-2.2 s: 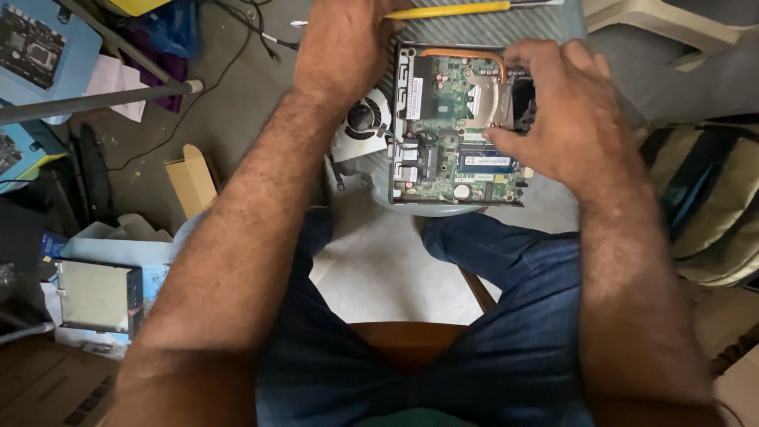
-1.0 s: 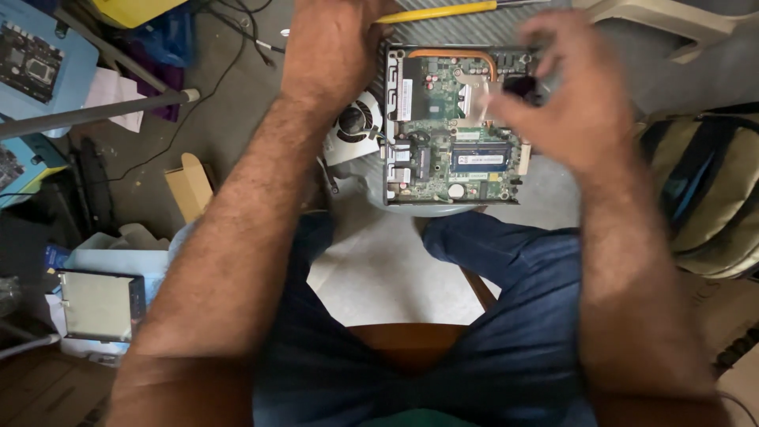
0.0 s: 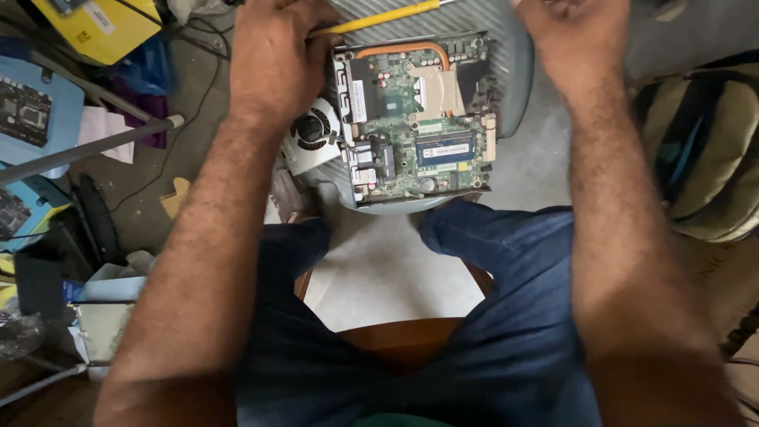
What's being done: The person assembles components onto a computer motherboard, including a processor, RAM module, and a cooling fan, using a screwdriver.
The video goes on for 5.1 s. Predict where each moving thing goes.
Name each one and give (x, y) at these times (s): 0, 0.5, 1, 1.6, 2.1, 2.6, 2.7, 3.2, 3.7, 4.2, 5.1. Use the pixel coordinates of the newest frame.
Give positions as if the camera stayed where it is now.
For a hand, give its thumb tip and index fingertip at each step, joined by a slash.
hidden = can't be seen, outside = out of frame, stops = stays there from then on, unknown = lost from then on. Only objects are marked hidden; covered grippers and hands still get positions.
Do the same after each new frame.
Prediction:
right hand: outside (511, 8)/(522, 13) (506, 9)/(513, 7) (504, 10)/(508, 3) (503, 13)/(508, 6) (499, 16)/(504, 5) (499, 16)/(504, 4) (497, 19)/(504, 11) (494, 18)/(501, 8) (492, 19)/(504, 10) (447, 135)/(444, 58)

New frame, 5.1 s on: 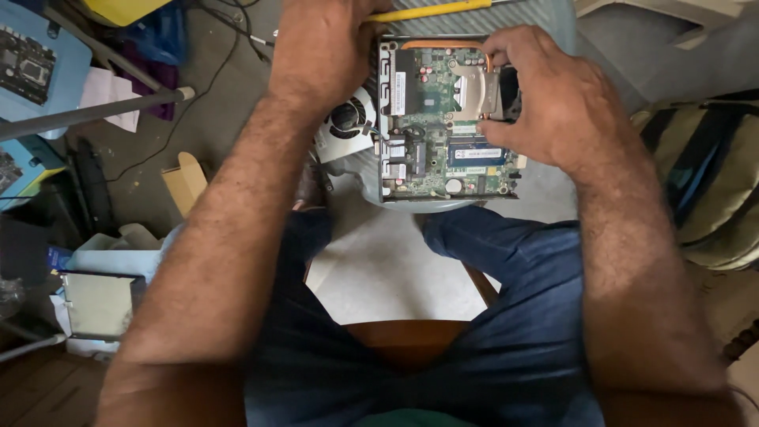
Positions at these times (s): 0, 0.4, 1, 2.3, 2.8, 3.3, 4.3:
left hand: (369, 26)/(382, 8) (372, 25)/(382, 7) (376, 29)/(375, 12) (359, 24)/(364, 3) (363, 25)/(365, 8) unknown
right hand: (486, 128)/(495, 48) (487, 124)/(497, 41) (547, 63)/(567, 18) (553, 35)/(562, 32) (554, 34)/(559, 30) (559, 34)/(563, 30) (570, 35)/(565, 34)

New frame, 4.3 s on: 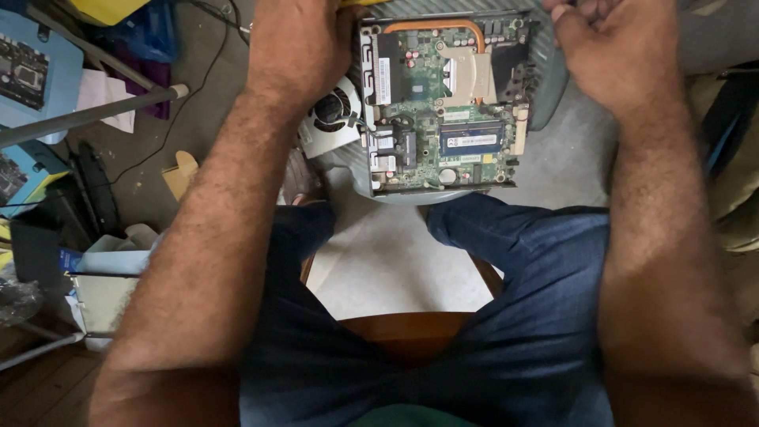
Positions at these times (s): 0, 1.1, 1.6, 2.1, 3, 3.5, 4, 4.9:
silver blower cooling fan: (330, 114) (330, 114) (330, 114) (330, 114) (330, 114) (330, 114) (336, 113) (364, 99)
left hand: (346, 13)/outside (340, 13)/(342, 4) (341, 13)/outside outside (331, 140)/(285, 24) (314, 141)/(275, 38) (317, 131)/(287, 71) (365, 138)/(340, 43)
right hand: (562, 10)/(556, 10) (558, 0)/outside outside outside outside outside/(541, 0) outside outside

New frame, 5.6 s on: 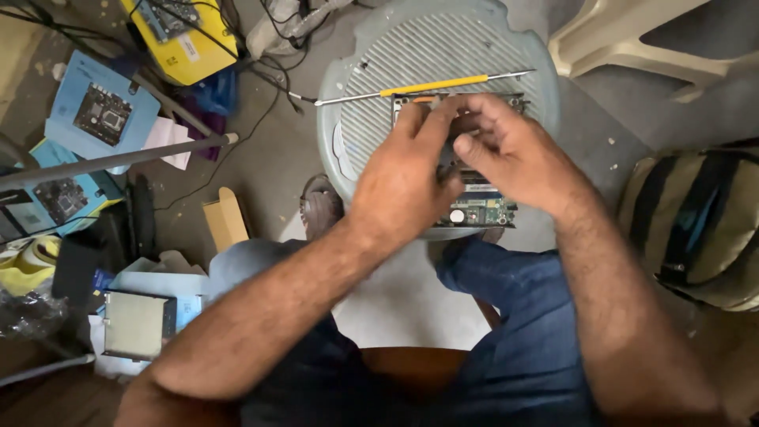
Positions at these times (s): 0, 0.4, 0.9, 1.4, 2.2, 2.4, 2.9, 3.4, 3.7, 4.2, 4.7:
silver blower cooling fan: (457, 145) (468, 138) (476, 147) (469, 148) (490, 192) (490, 196) (501, 188) (500, 199) (496, 202) (491, 180) (482, 166)
left hand: (453, 181)/(454, 97) (476, 202)/(474, 100) (390, 100)/(369, 46) (392, 100)/(372, 54) (392, 103)/(378, 55) (391, 103)/(378, 56) (391, 103)/(375, 62) (390, 103)/(371, 62) (389, 104)/(370, 64) (388, 106)/(371, 68) (393, 107)/(376, 69)
right hand: (457, 142)/(452, 107) (487, 136)/(487, 114) (502, 147)/(502, 123) (477, 195)/(489, 114) (483, 227)/(505, 166) (482, 229)/(506, 164) (488, 227)/(516, 158) (479, 240)/(512, 175) (478, 241)/(507, 174) (474, 217)/(496, 151) (479, 208)/(491, 137)

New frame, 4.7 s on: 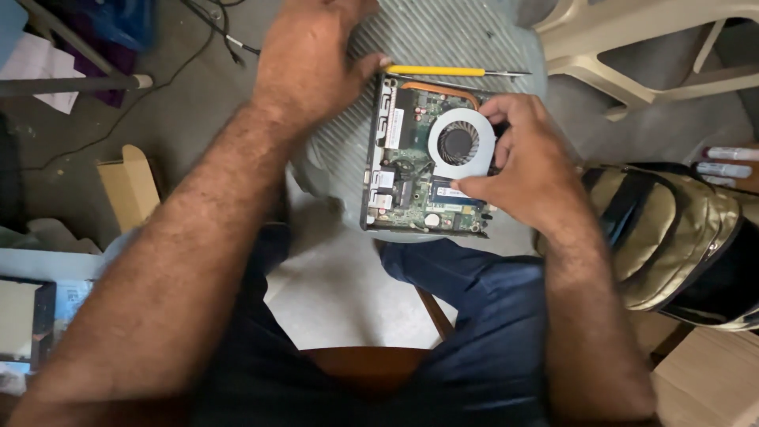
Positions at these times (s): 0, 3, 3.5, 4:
silver blower cooling fan: (460, 145) (434, 135) (447, 124) (449, 124)
right hand: (461, 188)/(484, 113) (464, 133)/(482, 92) (553, 58)/(563, 63) (536, 64)/(551, 74)

